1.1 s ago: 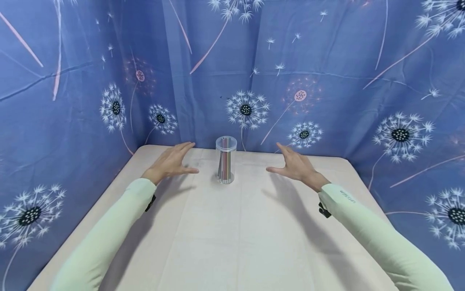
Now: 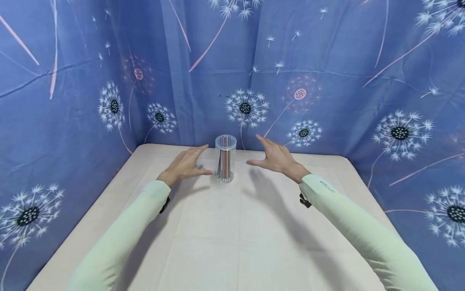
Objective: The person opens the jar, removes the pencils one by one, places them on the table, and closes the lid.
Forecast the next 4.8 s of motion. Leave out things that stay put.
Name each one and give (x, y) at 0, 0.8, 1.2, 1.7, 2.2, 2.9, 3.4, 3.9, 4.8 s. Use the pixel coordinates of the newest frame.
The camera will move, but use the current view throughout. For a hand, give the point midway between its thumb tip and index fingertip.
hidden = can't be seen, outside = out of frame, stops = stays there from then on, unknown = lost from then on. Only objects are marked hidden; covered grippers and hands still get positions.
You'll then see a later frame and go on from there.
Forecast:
left hand: (212, 158) (219, 156) (220, 157) (221, 157) (225, 160) stops
right hand: (254, 148) (240, 143) (234, 140) (227, 141) stops

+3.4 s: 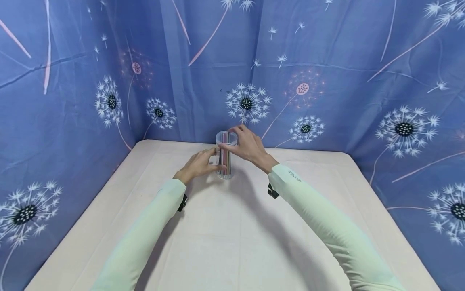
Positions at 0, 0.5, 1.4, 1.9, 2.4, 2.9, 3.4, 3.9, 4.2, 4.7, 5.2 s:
clear round jar lid: (227, 137) (226, 137) (226, 138) (225, 138) (225, 138) (225, 137) (225, 138) (225, 138) (225, 136) (231, 133) (243, 133)
right hand: (227, 138) (225, 137) (224, 138) (224, 139) (223, 138) (222, 138) (224, 137) (222, 137) (223, 135) (229, 133) (242, 133)

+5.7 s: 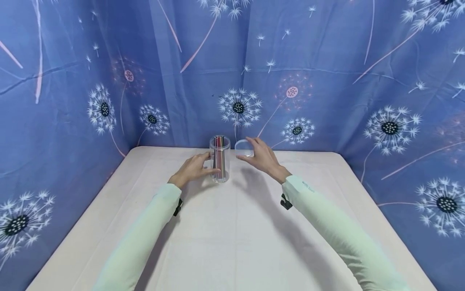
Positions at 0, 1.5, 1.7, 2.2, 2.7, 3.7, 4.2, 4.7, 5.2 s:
clear round jar lid: (244, 148) (240, 176) stops
right hand: (244, 147) (241, 176) (241, 176) (243, 163) (240, 148) (227, 135) (221, 139) stops

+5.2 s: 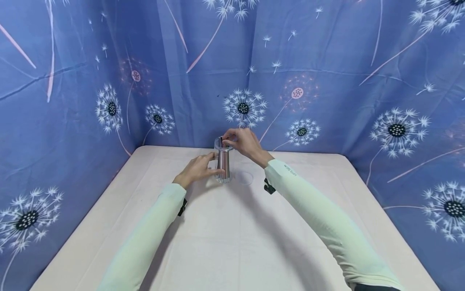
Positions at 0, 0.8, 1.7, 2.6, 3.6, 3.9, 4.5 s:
red pencil: (225, 158) (226, 148) (232, 122) (248, 118) (258, 167) (257, 170) (256, 181)
right hand: (226, 141) (229, 126) (241, 97) (259, 88) (262, 140) (260, 145) (259, 159)

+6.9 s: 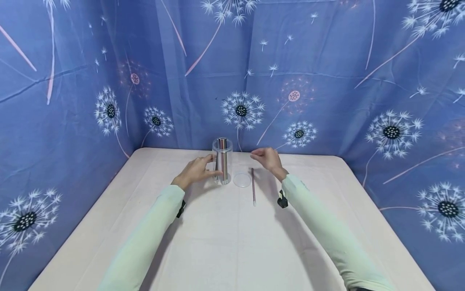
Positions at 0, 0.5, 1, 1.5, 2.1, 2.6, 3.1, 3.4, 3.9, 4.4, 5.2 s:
dark green pencil: hidden hidden hidden hidden hidden hidden (217, 160) (219, 158) (221, 149) (224, 140) (229, 128)
right hand: (254, 154) (248, 144) (238, 137) (230, 136) (222, 140) (220, 142) (220, 141) (223, 136) (226, 127) (228, 117) (234, 102)

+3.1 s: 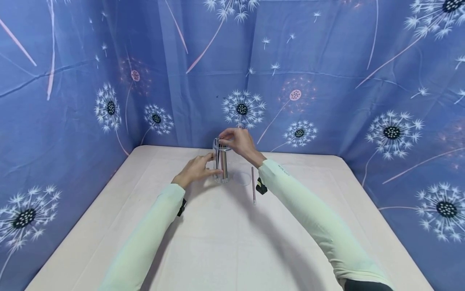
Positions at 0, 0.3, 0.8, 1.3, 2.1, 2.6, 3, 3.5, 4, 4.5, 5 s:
dark green pencil: (218, 158) (219, 156) (222, 148) (225, 139) (230, 126) (232, 114) (237, 111) (251, 124) (259, 140) (262, 156) (262, 170)
right hand: (221, 140) (224, 135) (227, 126) (229, 115) (235, 100) (240, 85) (245, 80) (259, 95) (264, 112) (267, 130) (267, 145)

